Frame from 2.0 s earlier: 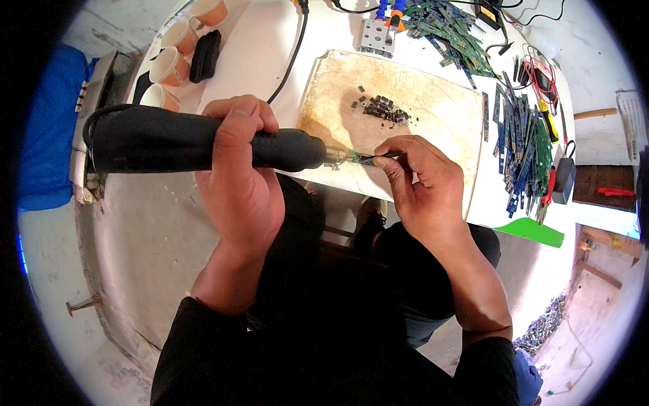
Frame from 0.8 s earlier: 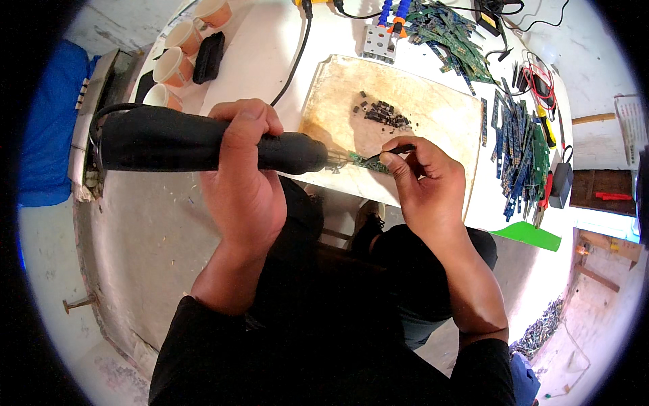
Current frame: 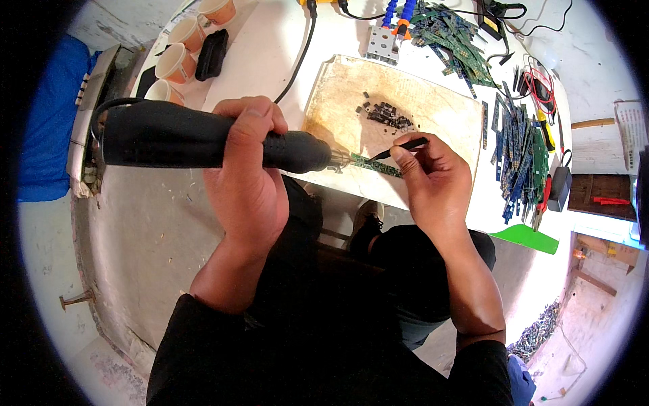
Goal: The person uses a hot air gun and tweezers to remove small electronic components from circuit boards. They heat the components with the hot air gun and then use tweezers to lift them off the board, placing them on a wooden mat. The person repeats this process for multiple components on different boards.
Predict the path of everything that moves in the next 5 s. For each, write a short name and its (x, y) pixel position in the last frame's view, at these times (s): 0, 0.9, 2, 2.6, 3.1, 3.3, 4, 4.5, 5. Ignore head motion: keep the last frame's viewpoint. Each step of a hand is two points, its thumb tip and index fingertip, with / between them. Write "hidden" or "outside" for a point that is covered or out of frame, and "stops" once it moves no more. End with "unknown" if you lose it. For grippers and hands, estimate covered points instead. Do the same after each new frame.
black tweezers: (399, 149) (388, 167) (416, 137) (395, 160) (392, 159) (393, 157) (393, 157) (400, 152) (422, 141)
right hand: (396, 154)/(399, 146) (384, 174)/(384, 165) (416, 143)/(419, 133) (395, 166)/(397, 157) (393, 165)/(396, 157) (394, 164)/(395, 155) (393, 163)/(394, 154) (403, 156)/(404, 147) (421, 146)/(425, 138)

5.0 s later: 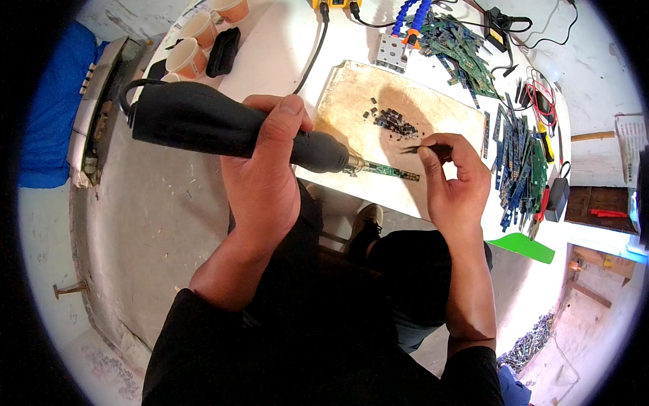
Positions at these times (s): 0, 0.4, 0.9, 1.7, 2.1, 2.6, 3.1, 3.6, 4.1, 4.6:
black hot air gun: (238, 130) (240, 129) (240, 129) (239, 130) (245, 129) (255, 130) (251, 129) (254, 129) (257, 128) (252, 128)
black tweezers: (426, 148) (401, 170) (396, 171) (421, 147) (415, 157) (415, 161) (412, 162) (412, 161) (408, 163) (404, 166)
left hand: (290, 106)/(293, 111) (295, 107)/(296, 110) (294, 106)/(295, 111) (290, 106)/(291, 109) (296, 107)/(296, 112) (301, 107)/(304, 119) (297, 111)/(300, 118) (297, 110)/(302, 110) (306, 111)/(305, 120) (296, 109)/(299, 120)
right hand: (425, 153)/(429, 145) (399, 175)/(400, 168) (394, 176)/(395, 168) (421, 155)/(423, 146) (415, 163)/(418, 155) (414, 169)/(417, 161) (413, 169)/(415, 161) (410, 169)/(414, 160) (408, 170)/(411, 161) (404, 172)/(406, 163)

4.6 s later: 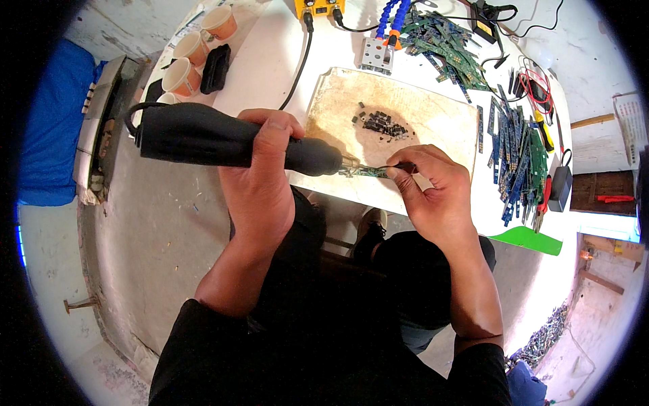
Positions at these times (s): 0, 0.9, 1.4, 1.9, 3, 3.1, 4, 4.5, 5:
black tweezers: (393, 166) (390, 169) (390, 169) (389, 168) (391, 166) (391, 167) (410, 140) (404, 163) (397, 167)
left hand: (278, 121)/(282, 130) (279, 122)/(284, 129) (279, 121)/(282, 128) (279, 118)/(283, 126) (276, 121)/(279, 122) (275, 122)/(278, 122) (268, 118)/(274, 121) (275, 121)/(284, 126) (282, 121)/(289, 128)
right hand: (394, 173)/(396, 164) (394, 175)/(392, 166) (395, 174)/(392, 166) (393, 174)/(392, 166) (395, 171)/(393, 161) (396, 171)/(393, 162) (414, 148)/(415, 137) (406, 171)/(406, 161) (400, 173)/(401, 165)

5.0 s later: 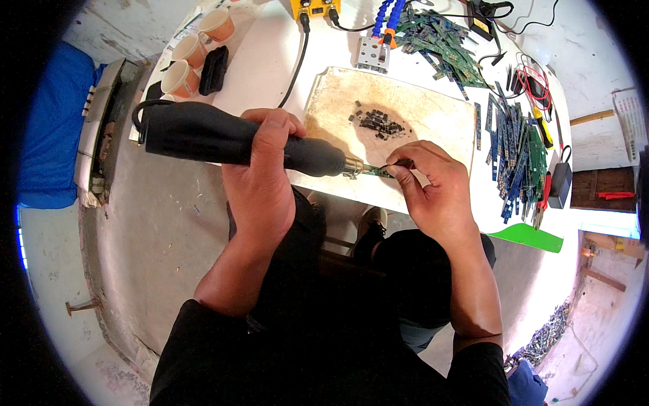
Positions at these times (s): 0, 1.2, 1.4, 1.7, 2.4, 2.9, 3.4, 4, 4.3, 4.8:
black hot air gun: (243, 141) (242, 138) (242, 139) (242, 138) (242, 137) (246, 140) (252, 136) (258, 141) stops
black tweezers: (393, 164) (393, 164) (392, 165) (391, 165) (389, 167) (416, 137) (432, 163) (416, 169) (409, 169) (406, 169)
right hand: (397, 170)/(397, 162) (398, 170)/(397, 164) (396, 170)/(395, 163) (396, 171)/(394, 164) (395, 171)/(393, 164) (418, 144)/(421, 135) (429, 168)/(432, 161) (416, 175)/(417, 167) (412, 175)/(412, 167) (406, 173)/(406, 166)

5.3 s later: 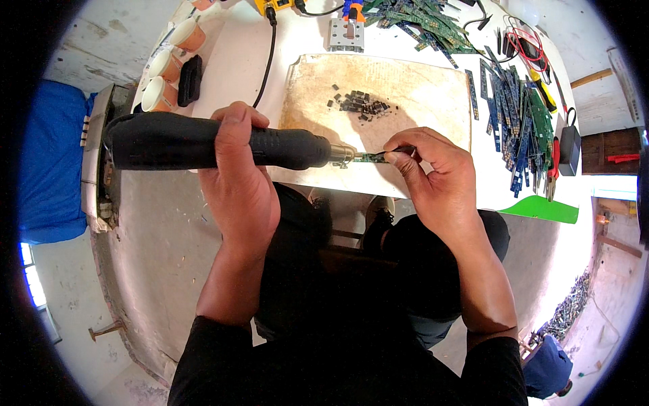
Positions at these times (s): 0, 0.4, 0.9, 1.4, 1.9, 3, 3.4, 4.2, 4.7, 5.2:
black tweezers: (392, 151) (393, 150) (400, 141) (401, 136) (411, 147) (403, 152) (402, 152) (401, 154) (401, 154) (404, 148)
left hand: (227, 115)/(248, 120) (228, 113)/(248, 119) (228, 112)/(249, 118) (227, 113)/(248, 119) (230, 111)/(252, 120) (245, 111)/(266, 122) unknown
right hand: (396, 157)/(395, 148) (396, 157)/(395, 148) (402, 148)/(401, 139) (404, 140)/(406, 131) (412, 152)/(411, 142) (406, 160)/(405, 149) (406, 160)/(404, 148) (405, 161)/(403, 150) (405, 161)/(402, 150) (407, 155)/(405, 145)

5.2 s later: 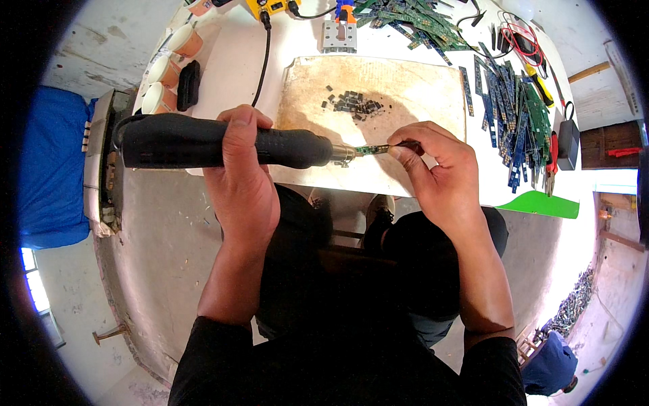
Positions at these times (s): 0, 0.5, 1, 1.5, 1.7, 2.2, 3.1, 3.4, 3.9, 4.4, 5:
black hot air gun: (227, 143) (225, 144) (224, 145) (223, 146) (223, 145) (224, 145) (224, 145) (225, 146) (226, 145) (243, 141) (244, 142)
black tweezers: (398, 145) (399, 147) (399, 147) (397, 144) (396, 144) (395, 145) (395, 147) (395, 148) (401, 121) (411, 143) (410, 143)
narrow green circuit board strip: (369, 150) (368, 151) (368, 152) (369, 152) (369, 152) (369, 152) (369, 152) (369, 152) (369, 152) (379, 153) (382, 153)
left hand: (234, 114)/(255, 122) (231, 115)/(252, 122) (229, 116)/(251, 124) (232, 117)/(250, 120) (234, 118)/(248, 119) (237, 116)/(252, 118) (234, 116)/(253, 123) (232, 115)/(253, 123) (236, 117)/(255, 123) (261, 114)/(275, 119) (265, 116)/(276, 119)
right hand: (401, 152)/(398, 142) (400, 155)/(399, 144) (401, 154)/(401, 145) (397, 151)/(396, 143) (398, 151)/(397, 143) (396, 151)/(396, 143) (396, 154)/(396, 144) (397, 154)/(397, 144) (402, 130)/(403, 121) (413, 150)/(412, 139) (412, 152)/(411, 143)

